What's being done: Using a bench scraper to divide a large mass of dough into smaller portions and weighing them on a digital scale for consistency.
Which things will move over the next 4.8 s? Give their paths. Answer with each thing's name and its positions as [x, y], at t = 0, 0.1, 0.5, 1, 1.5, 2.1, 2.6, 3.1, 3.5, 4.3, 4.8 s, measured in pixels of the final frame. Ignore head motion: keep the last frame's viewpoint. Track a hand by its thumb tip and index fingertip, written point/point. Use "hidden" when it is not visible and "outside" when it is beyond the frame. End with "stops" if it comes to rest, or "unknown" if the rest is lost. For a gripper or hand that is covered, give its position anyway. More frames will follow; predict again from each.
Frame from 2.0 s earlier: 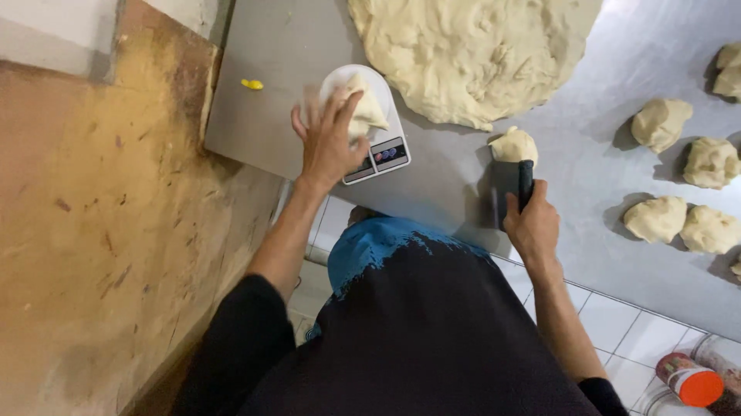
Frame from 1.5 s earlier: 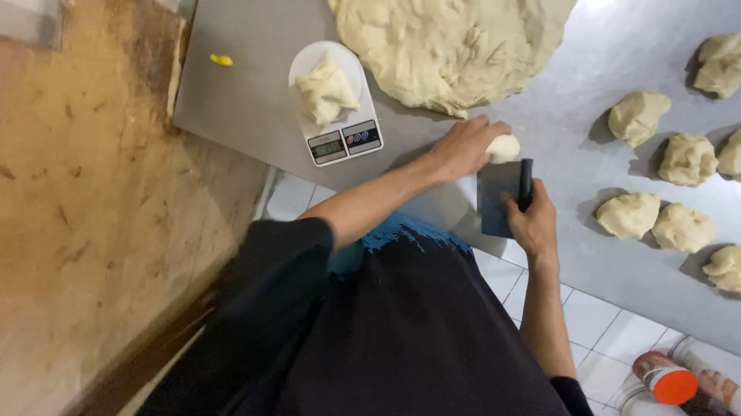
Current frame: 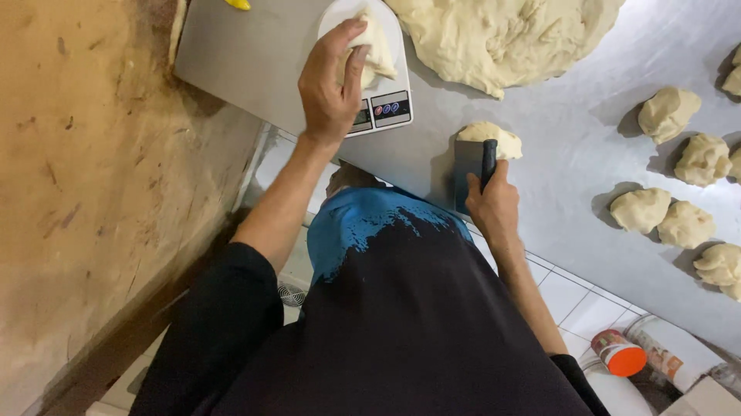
bench scraper with black handle: [475, 173] [477, 170] [478, 172] [477, 170] [490, 167] stops
white digital scale: [368, 72] [368, 72] [368, 72] [368, 72] [368, 72] [368, 72] [337, 56] [377, 65] [344, 98] [344, 98] [379, 110]
folded dough portion: [370, 49] [370, 47] [370, 47] [370, 47] [358, 22] [354, 32] [334, 34] [438, 63] [343, 69] [343, 69] [596, 144]
left hand: [366, 52]/[363, 27] [362, 52]/[363, 21] [342, 27]/outside [346, 29]/outside [385, 81]/[399, 35] [394, 78]/[390, 76] [347, 108]/[289, 62] [390, 136]/[332, 78] [299, 139]/[266, 119] [339, 161]/[301, 121] [376, 150]/[325, 97]
right hand: [471, 176]/[493, 165] [472, 175]/[495, 164] [475, 176]/[494, 169] [475, 171]/[496, 161] [389, 78]/[396, 63] [520, 30]/[519, 34] [331, 57]/[344, 12] [410, 85]/[461, 26] [448, 21]/[451, 3] [416, 56]/[432, 16] [513, 149]/[527, 119]

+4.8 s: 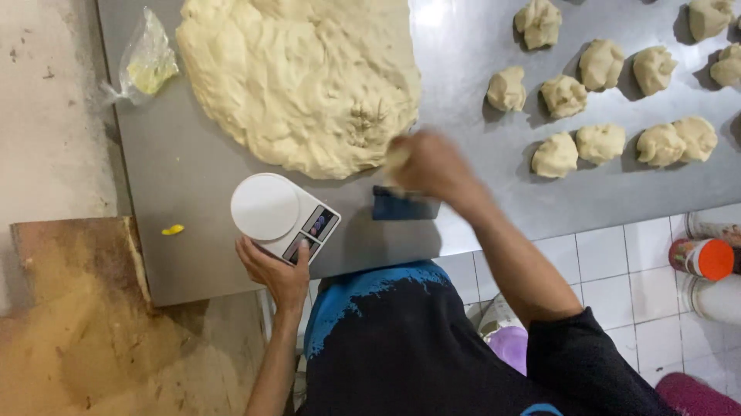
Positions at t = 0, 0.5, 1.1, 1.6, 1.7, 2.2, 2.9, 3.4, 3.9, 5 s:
bench scraper with black handle: [403, 203] [405, 191] [487, 127] [376, 124] [374, 124] [454, 145] [409, 116] [369, 185] [464, 170] [406, 197]
white digital scale: [284, 220] [292, 202] stops
rounded dough portion: [403, 169] [403, 169] [403, 169] [403, 169] [403, 169] [407, 179] [269, 201] [269, 201] hidden [275, 190]
small dough scrap: hidden hidden hidden hidden hidden hidden hidden [387, 193] [371, 210] hidden
left hand: [308, 244]/[246, 235] [365, 180]/[352, 170] [413, 180]/[391, 163] [368, 162]/[356, 165] [367, 160]/[351, 158] [411, 195]/[400, 174] [387, 150]/[376, 164] [395, 198]/[394, 203] [381, 217]/[369, 207] [299, 200]/[280, 193]
right hand: [384, 184]/[381, 158] [418, 194]/[441, 163] [475, 120]/[486, 108] [379, 134]/[374, 109] [377, 132]/[379, 116] [445, 140]/[453, 128] [410, 124]/[421, 111] [373, 187]/[376, 177] [453, 173]/[462, 162] [403, 199]/[413, 187]

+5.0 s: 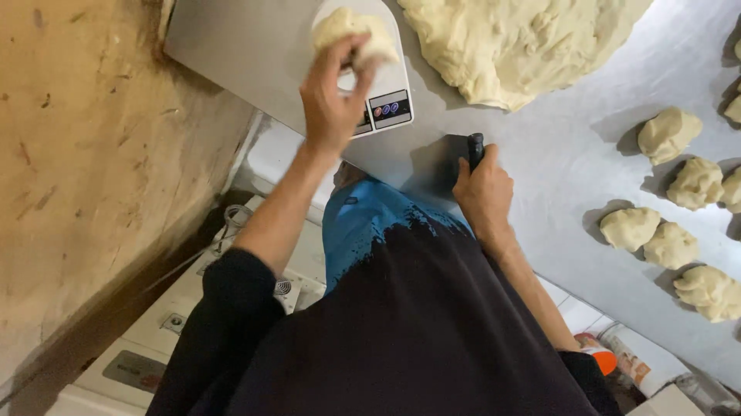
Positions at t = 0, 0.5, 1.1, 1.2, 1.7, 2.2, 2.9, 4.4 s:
bench scraper with black handle: [463, 159] [539, 180] [516, 183] [492, 170] [477, 196] [517, 205] [496, 164] [508, 184]
small dough scrap: hidden [473, 149] [469, 156] [465, 155] [467, 161] [528, 125] [485, 130] [485, 130]
left hand: [379, 70]/[367, 42] [463, 170]/[477, 146] [465, 164]/[469, 143] [460, 161]/[463, 147] [454, 168]/[453, 155] [501, 144]/[507, 133] [461, 137]/[459, 127] [390, 49]/[376, 14]
right hand: [462, 160]/[482, 156] [543, 171]/[559, 165] [518, 177]/[535, 172] [500, 175]/[518, 166] [502, 207]/[509, 195] [520, 206]/[540, 207] [502, 169]/[521, 161] [508, 187]/[531, 180]

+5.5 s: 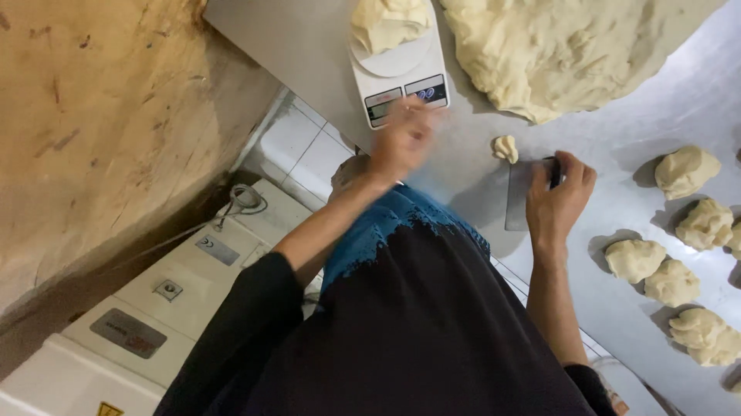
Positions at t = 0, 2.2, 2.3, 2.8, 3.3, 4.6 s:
bench scraper with black handle: [531, 191] [523, 169] [523, 169] [523, 169] [523, 169] [583, 106]
white digital scale: [399, 64] [399, 64] [369, 38] [372, 37] [379, 50] outside
rounded dough portion: [390, 23] [390, 23] outside [559, 191] [721, 380] hidden
left hand: [425, 125]/[432, 116] [344, 81]/[308, 37] [373, 92]/[326, 34] [375, 106]/[325, 34] [401, 125]/[400, 84] [415, 35]/outside

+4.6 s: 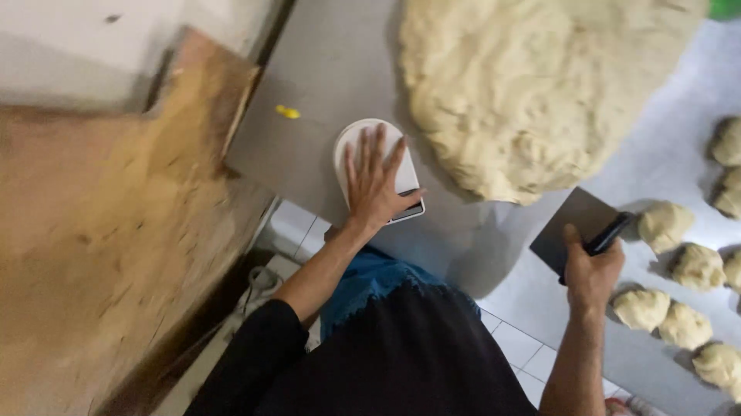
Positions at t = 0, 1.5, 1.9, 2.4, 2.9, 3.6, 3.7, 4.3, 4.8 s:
bench scraper with black handle: [579, 233] [496, 173] [513, 148] [488, 136] [481, 150] [436, 143] [423, 142] [390, 115] [404, 171]
white digital scale: [379, 171] [335, 189] stops
long strip of dough: hidden hidden hidden [457, 182] [461, 210] [451, 237] [442, 242] [442, 220] [428, 236]
left hand: [417, 188]/[394, 132] [467, 174]/[417, 156] [469, 169]/[418, 152] [465, 169]/[436, 142] [447, 184]/[428, 162] [435, 193]/[409, 174] [435, 207]/[404, 180] [426, 174]/[397, 155] [432, 218]/[388, 191]
right hand: [568, 227]/[581, 219] [503, 178]/[508, 167] [501, 161]/[518, 155] [493, 143]/[508, 135] [474, 162]/[486, 156] [447, 145]/[450, 127] [444, 133]/[444, 121] [396, 118]/[411, 108] [408, 181]/[424, 169]

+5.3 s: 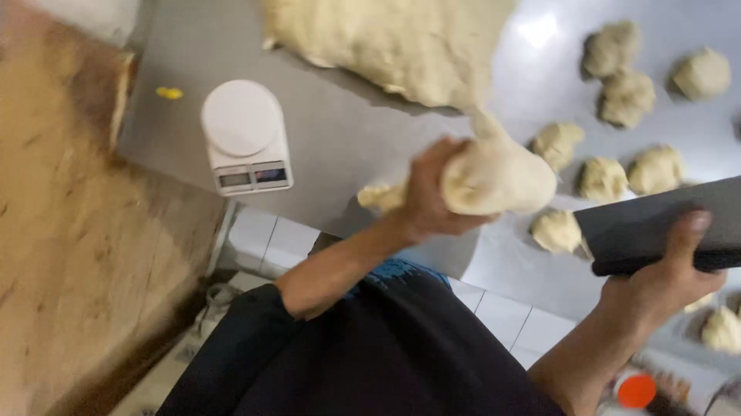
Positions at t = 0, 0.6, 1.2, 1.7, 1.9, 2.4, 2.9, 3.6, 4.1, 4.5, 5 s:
bench scraper with black handle: [654, 231] [570, 202] [338, 124] [357, 141] [351, 143] [435, 174] [430, 174] [347, 187] [389, 196] [399, 148] [362, 174]
long strip of dough: [492, 176] [428, 138] [394, 95] [394, 95] [394, 95] [394, 95] [405, 114] [423, 115] [423, 115] [424, 101] [416, 119]
smooth dough lump: hidden hidden [311, 193] [204, 98] [240, 86] [248, 106] stops
left hand: [451, 208]/[416, 146] [349, 188]/[348, 157] [319, 207]/[311, 197] [209, 107]/[209, 88] [246, 101]/[237, 79] [358, 173]/[349, 165] [354, 178]/[349, 169] [331, 187]/[327, 184] [275, 98]/[248, 74] [378, 161]/[378, 173] [340, 187]/[340, 185]
right hand: [681, 209]/[687, 204] [565, 193]/[575, 182] [341, 134]/[356, 116] [352, 136]/[370, 127] [348, 142]/[365, 134] [434, 162]/[449, 151] [428, 159]/[442, 153] [355, 192]/[364, 175] [384, 191]/[402, 183] [398, 141]/[413, 133] [361, 177]/[372, 160]

